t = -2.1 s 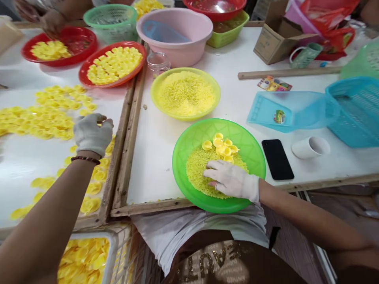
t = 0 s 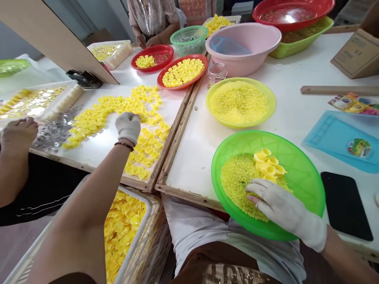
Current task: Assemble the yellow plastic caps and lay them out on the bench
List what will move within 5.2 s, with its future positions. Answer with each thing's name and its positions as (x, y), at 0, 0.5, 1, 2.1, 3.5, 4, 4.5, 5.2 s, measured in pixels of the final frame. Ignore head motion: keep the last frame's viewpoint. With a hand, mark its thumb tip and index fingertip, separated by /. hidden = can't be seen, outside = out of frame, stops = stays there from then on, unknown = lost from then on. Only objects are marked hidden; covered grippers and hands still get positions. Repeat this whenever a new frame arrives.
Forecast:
yellow plastic cap: hidden hidden hidden (265, 176) (243, 156) (128, 125) hidden hidden
handful of small yellow beads: hidden hidden (294, 170) hidden hidden hidden hidden (301, 166)
right hand: (251, 195)/(245, 194) (237, 197)/(240, 196) (286, 154)/(284, 163) (318, 139)/(298, 156) (255, 185)/(257, 193) (249, 189)/(245, 190) (239, 196)/(245, 198) (307, 139)/(294, 153)

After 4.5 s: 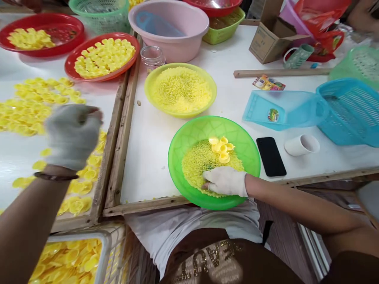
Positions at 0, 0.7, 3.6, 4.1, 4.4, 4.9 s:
yellow plastic cap: hidden hidden hidden (214, 147) (222, 159) (221, 158)
handful of small yellow beads: hidden (241, 142) hidden (249, 140) hidden hidden
left hand: (116, 117)/(117, 113) (211, 147)/(213, 146) (191, 123)/(192, 122) (217, 137)/(215, 136) (223, 156)/(217, 154) (220, 157)/(213, 155)
right hand: (203, 185)/(208, 184) (240, 118)/(234, 133) (249, 118)/(248, 134) (254, 114)/(247, 133) (256, 116)/(240, 136) (247, 121)/(239, 140)

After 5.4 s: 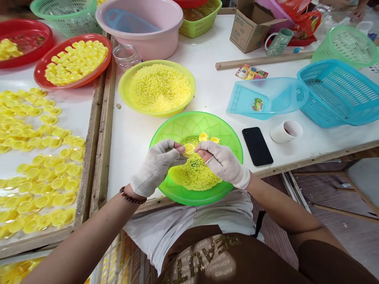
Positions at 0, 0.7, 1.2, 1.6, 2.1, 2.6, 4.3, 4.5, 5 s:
yellow plastic cap: (189, 149) outside hidden hidden hidden hidden hidden hidden hidden
yellow plastic cap: hidden hidden (208, 139) (202, 139) (195, 146) (198, 157) hidden hidden hidden
handful of small yellow beads: hidden hidden hidden (211, 147) (218, 138) hidden hidden hidden hidden
left hand: (187, 149)/(179, 149) outside unknown
right hand: (197, 154)/(194, 157) (194, 176)/(185, 173) unknown

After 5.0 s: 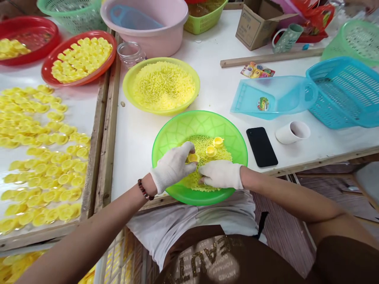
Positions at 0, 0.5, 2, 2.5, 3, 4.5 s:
yellow plastic cap: (193, 158) (201, 162) hidden hidden hidden hidden
yellow plastic cap: (211, 150) (211, 150) (211, 150) (211, 150) (209, 143) (194, 145)
left hand: (193, 162)/(193, 154) (202, 166)/(199, 163) unknown
right hand: (201, 180)/(204, 178) (203, 128)/(205, 139) (201, 172)/(196, 169) (190, 175)/(197, 178) (221, 118)/(221, 132) (212, 132)/(217, 144)

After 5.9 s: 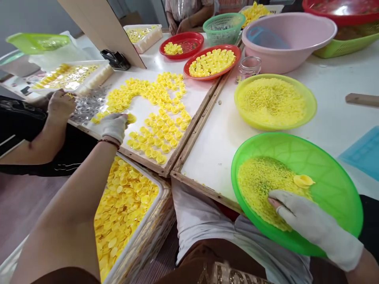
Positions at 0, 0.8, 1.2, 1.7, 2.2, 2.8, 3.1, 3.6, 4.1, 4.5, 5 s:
yellow plastic cap: (304, 181) (304, 181) (301, 182) (297, 185) (281, 170) (279, 170) (279, 171) (278, 175) (286, 171) (281, 170) (227, 138)
handful of small yellow beads: hidden hidden (353, 188) (350, 169) hidden hidden hidden hidden hidden hidden hidden
left hand: (130, 115)/(128, 118) (227, 127)/(226, 124) (304, 174)/(302, 175) (314, 187)/(295, 182) (292, 169)/(281, 167) (288, 167)/(281, 165) (292, 168)/(283, 168) (295, 173)/(282, 169) (290, 173)/(284, 168) (290, 171)/(281, 170) (225, 136)/(225, 134)

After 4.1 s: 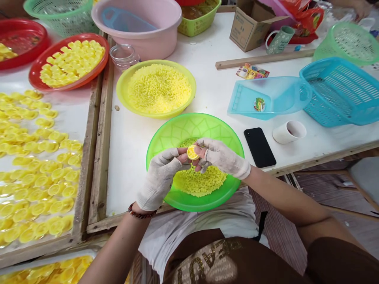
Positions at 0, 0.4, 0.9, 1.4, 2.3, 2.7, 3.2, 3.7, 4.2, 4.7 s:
yellow plastic cap: (193, 152) (191, 153) (108, 161) outside hidden hidden hidden hidden hidden hidden
batch of yellow plastic caps: (43, 197) (43, 197) (43, 197) (43, 197) (8, 210) outside outside outside outside outside
row of three yellow plastic caps: hidden hidden hidden (38, 240) (38, 240) (38, 240) (38, 240) (38, 240) (38, 240) (69, 223)
left hand: (188, 156)/(189, 151) (189, 154)/(188, 154) (100, 162)/(108, 157) outside (23, 222)/(3, 212) (6, 221)/outside outside outside outside (82, 213)/(71, 195)
right hand: (190, 152)/(193, 151) (196, 162)/(187, 148) (212, 157)/(200, 151) (129, 179)/(113, 181) (60, 220)/(21, 217) (37, 229)/(13, 216) outside outside outside (69, 173)/(48, 162)

